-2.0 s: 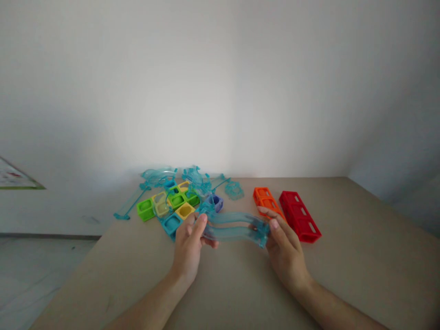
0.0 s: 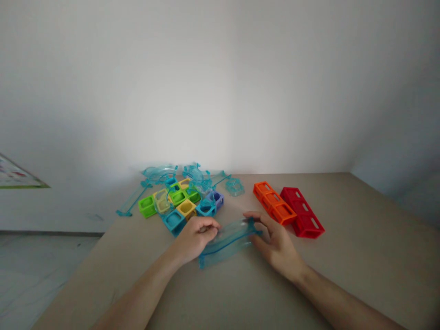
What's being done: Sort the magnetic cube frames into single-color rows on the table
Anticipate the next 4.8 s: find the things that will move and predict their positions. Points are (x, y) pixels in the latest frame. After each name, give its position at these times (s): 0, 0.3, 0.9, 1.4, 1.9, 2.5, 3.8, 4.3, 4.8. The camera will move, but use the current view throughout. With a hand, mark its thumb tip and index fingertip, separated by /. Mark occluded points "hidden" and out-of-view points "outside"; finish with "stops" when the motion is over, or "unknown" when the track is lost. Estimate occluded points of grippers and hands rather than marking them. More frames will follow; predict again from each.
curved translucent blue track: (159, 171) (159, 171) (159, 171) (159, 171) (159, 171) (159, 171) (155, 164) (146, 160) (154, 157)
left hand: (222, 230)/(225, 234) (221, 222)/(226, 229) (226, 239)/(234, 237) (206, 216)/(214, 214) (209, 227)/(217, 227) (139, 198)/(130, 198) (156, 171)/(157, 173) (149, 170)/(151, 171) (157, 169)/(155, 164)
right hand: (252, 234)/(244, 215) (248, 226)/(245, 227) (248, 228)/(249, 229) (246, 248)/(249, 247) (242, 250)/(246, 249) stops

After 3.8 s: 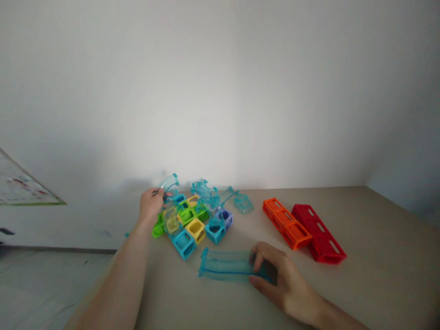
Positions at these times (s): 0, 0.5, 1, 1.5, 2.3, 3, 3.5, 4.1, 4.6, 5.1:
wavy translucent blue track: (235, 267) (234, 266) (234, 266) (235, 270) (237, 270) (243, 263) (247, 252) (246, 249) (242, 259) (241, 259)
curved translucent blue track: (166, 184) (158, 182) (167, 181) (208, 223) (193, 222) (187, 226) (191, 227) (169, 204) (178, 208) (179, 210)
left hand: (165, 189)/(165, 191) (159, 188)/(160, 190) (167, 188)/(165, 183) (209, 216)/(213, 219) (184, 216)/(196, 210) (183, 214)/(195, 222) (192, 216)/(199, 221) (173, 211)/(170, 202) (178, 215)/(176, 206) (178, 215)/(174, 206)
right hand: (254, 277)/(258, 275) (252, 275)/(257, 274) (252, 276)/(257, 275) (260, 277)/(258, 275) (251, 262)/(245, 253) (256, 254)/(247, 248) (259, 246)/(252, 241) (258, 251)/(253, 235) (259, 267)/(251, 244) (288, 222)/(297, 224)

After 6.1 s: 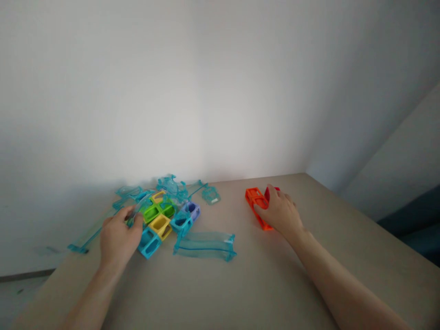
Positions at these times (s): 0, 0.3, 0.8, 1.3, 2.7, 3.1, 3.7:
row of orange cube frames: (259, 207) (263, 209) (269, 207) (266, 205) (260, 206) (259, 205) (257, 205)
left hand: (139, 213)/(135, 206) (139, 213)/(135, 207) (140, 213)/(138, 206) (141, 211)/(137, 202) (280, 222)/(271, 203) unknown
right hand: (259, 203)/(268, 186) (260, 203)/(268, 186) (268, 197)/(273, 196) (267, 200)/(267, 194) (277, 198)/(270, 196) (277, 199)/(273, 195) (281, 198)/(277, 195)

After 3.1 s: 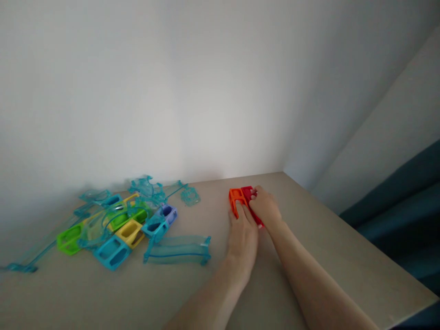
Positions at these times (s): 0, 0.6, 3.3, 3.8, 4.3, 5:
wavy translucent blue track: (177, 250) (177, 250) (185, 236) (189, 219) (185, 213) (189, 209)
right hand: (254, 198)/(251, 194) (258, 197)/(255, 194) (202, 230)/(184, 222) (202, 216)/(193, 208) (179, 238)/(161, 227) (157, 245)/(146, 233)

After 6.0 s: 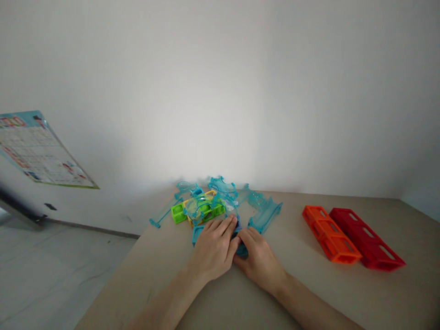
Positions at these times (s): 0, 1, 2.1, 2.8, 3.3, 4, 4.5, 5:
blue cube frame: (241, 247) (254, 271) (254, 272) (253, 271) (261, 262) (274, 250) (275, 257) (275, 262)
blue cube frame: (199, 236) (201, 234) (202, 239) (194, 233) (221, 261) (250, 258) (249, 254) (245, 258)
purple cube frame: (234, 223) (236, 232) (237, 238) stops
left hand: (238, 238)/(240, 219) (209, 225)/(211, 221) (210, 236)/(213, 222) (196, 215)/(197, 217) (225, 267)/(228, 235) (244, 242)/(255, 251) (244, 246)/(251, 234) (261, 269)/(254, 250)
right hand: (237, 249)/(238, 248) (263, 288)/(245, 259) (259, 286)/(238, 258) (258, 289)/(235, 251) (262, 271)/(252, 243) (280, 251)/(272, 234) (274, 261)/(276, 245) (274, 274)/(273, 255)

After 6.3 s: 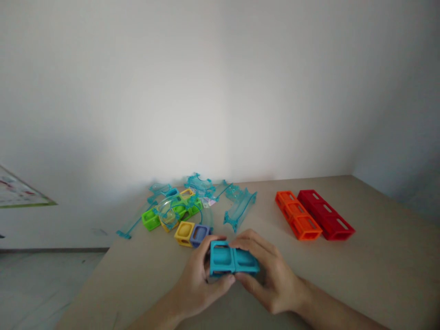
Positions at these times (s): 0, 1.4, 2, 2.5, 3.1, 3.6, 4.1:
blue cube frame: (245, 261) (240, 272) (238, 271) (237, 270) (239, 277) (245, 278) (246, 285)
blue cube frame: (221, 259) (218, 273) (216, 273) (214, 271) (217, 274) (224, 287) (223, 290)
blue cube frame: (172, 193) (174, 193) (181, 179) (170, 170) (175, 163) (216, 242) (241, 251)
long straight translucent blue track: (137, 220) hidden (151, 204) hidden hidden (153, 199) (153, 199)
left hand: (234, 278)/(226, 240) (184, 186)/(182, 183) (183, 179)/(181, 178) (172, 171)/(177, 169) (182, 167)/(185, 169) (211, 241)/(207, 230) (231, 275)/(236, 260)
right hand: (241, 277)/(231, 248) (241, 289)/(224, 265) (238, 287)/(223, 264) (236, 287)/(222, 264) (241, 294)/(216, 260) (256, 297)/(232, 275) (246, 272)/(245, 237)

